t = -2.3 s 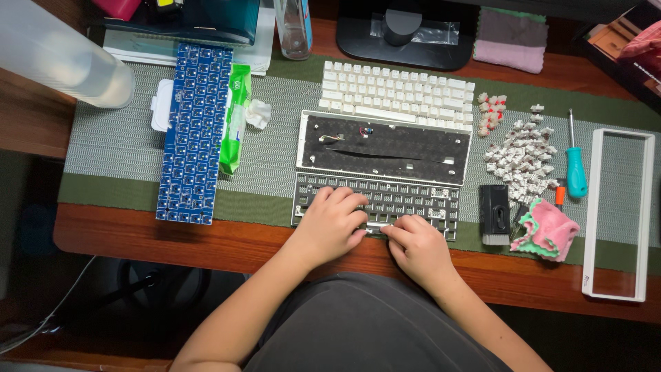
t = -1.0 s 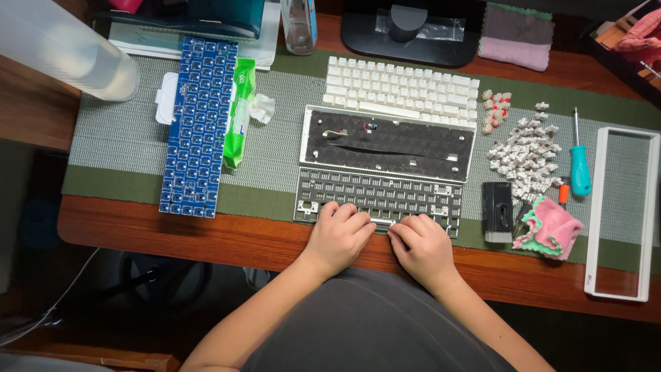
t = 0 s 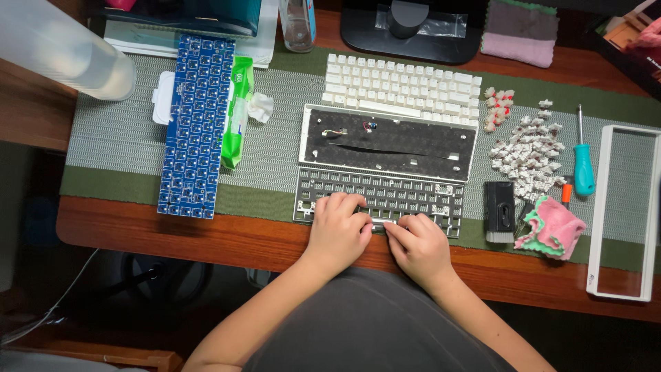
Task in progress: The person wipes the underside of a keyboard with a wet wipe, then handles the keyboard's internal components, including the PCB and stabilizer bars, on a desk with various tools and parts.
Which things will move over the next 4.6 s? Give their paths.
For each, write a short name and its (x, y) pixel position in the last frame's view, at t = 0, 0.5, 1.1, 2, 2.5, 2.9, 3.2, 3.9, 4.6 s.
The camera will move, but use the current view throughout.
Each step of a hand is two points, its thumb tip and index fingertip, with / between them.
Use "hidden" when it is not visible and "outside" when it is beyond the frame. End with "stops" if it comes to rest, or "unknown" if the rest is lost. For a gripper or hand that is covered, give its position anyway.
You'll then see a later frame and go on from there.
spacebar stabilizer bar: (377, 222) (378, 222) (378, 222) (379, 220) (382, 227) (373, 233) (376, 236) (379, 238) (374, 230)
left hand: (370, 226)/(366, 223) (369, 225)/(366, 224) (369, 223)/(367, 223) (374, 222)/(369, 219) (372, 236)/(371, 230) (368, 246)/(359, 233) (371, 247)/(362, 241) (368, 246)/(360, 241) (367, 234)/(365, 229)

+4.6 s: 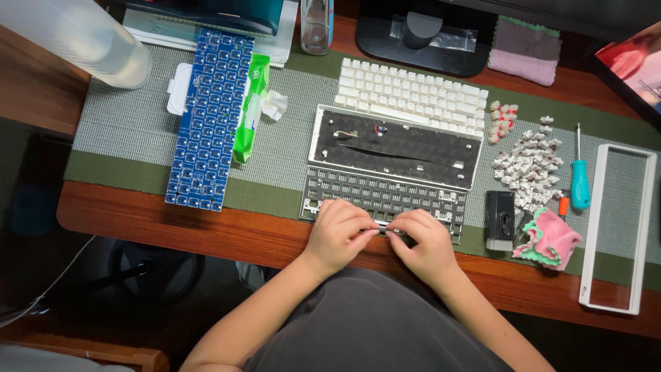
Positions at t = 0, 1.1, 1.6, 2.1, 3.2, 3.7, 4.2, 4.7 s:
right hand: (390, 233)/(392, 226) (398, 231)/(394, 227) (397, 229)/(392, 223) (395, 232)/(391, 224) (395, 229)/(392, 221) (394, 229)/(393, 223) (404, 227)/(401, 220) (398, 231)/(397, 223)

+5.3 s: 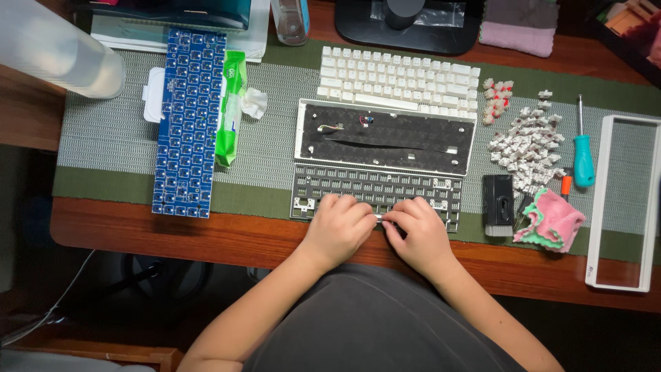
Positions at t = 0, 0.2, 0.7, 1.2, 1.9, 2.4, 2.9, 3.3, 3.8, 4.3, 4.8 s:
spacebar stabilizer bar: (378, 217) (370, 217) (367, 215) (371, 215) (374, 214) (375, 214) (363, 213) (375, 215) (358, 217) (350, 215) (345, 214)
left hand: (371, 225)/(373, 215) (359, 220)/(359, 211) (362, 227)/(366, 217) (363, 230)/(369, 216) (367, 232)/(372, 216) (368, 233)/(373, 215) (328, 195)/(332, 188) (367, 220)/(366, 219) (336, 214)/(332, 211) (345, 220)/(340, 217) (332, 223)/(334, 219)
right hand: (386, 224)/(387, 217) (386, 221)/(386, 215) (384, 220)/(384, 215) (388, 224)/(388, 219) (388, 225)/(388, 221) (389, 224)/(390, 218) (389, 222)/(390, 219) (388, 222)/(388, 218) (380, 221)/(378, 215) (361, 223)/(355, 217) (359, 227)/(349, 217)

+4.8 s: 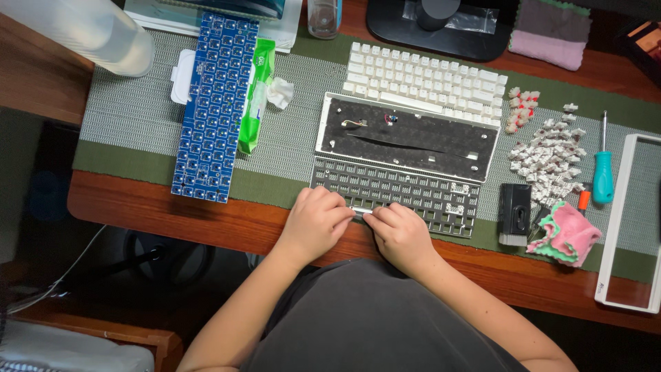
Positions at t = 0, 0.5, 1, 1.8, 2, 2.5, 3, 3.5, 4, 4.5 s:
spacebar stabilizer bar: (362, 211) (361, 212) (375, 216) (384, 217) (379, 216) (377, 216) (371, 214) (370, 212) (381, 218) (382, 219)
left hand: (349, 219)/(350, 215) (351, 223)/(354, 216) (352, 223)/(355, 216) (362, 231)/(373, 214) (360, 224)/(360, 215) (356, 223)/(356, 219) (364, 238)/(368, 217) (360, 239)/(366, 216) (368, 238)/(376, 220) (367, 234)/(375, 221)
right hand: (374, 225)/(366, 215) (373, 225)/(365, 216) (406, 219)/(394, 211) (399, 232)/(399, 225) (398, 229)/(403, 221) (396, 226)/(403, 223) (381, 223)/(383, 219) (379, 221)/(380, 218) (400, 230)/(403, 224) (396, 230)/(400, 227)

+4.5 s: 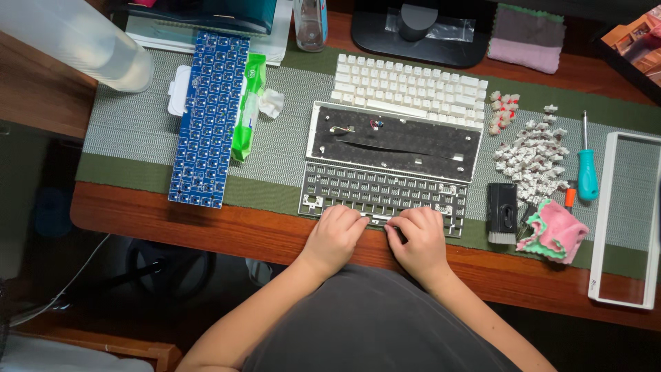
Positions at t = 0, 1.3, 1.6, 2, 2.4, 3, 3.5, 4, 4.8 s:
black keyboard switch plate: (382, 199) (384, 199) (385, 201) (385, 202) (364, 194) stops
left hand: (359, 231)/(367, 218) (310, 188)/(308, 170) (306, 182)/(305, 171) (306, 179)/(305, 173) (361, 216)/(352, 181) (318, 255)/(294, 230) (251, 283)/(222, 264) (191, 347)/(140, 325) (159, 346)/(136, 326)
right hand: (388, 227)/(391, 223) (465, 212)/(465, 200) (468, 208)/(469, 198) (468, 207)/(470, 196) (415, 213)/(420, 192) (287, 206)/(250, 231) (192, 276)/(180, 292) (166, 344)/(155, 305) (184, 346)/(178, 317)

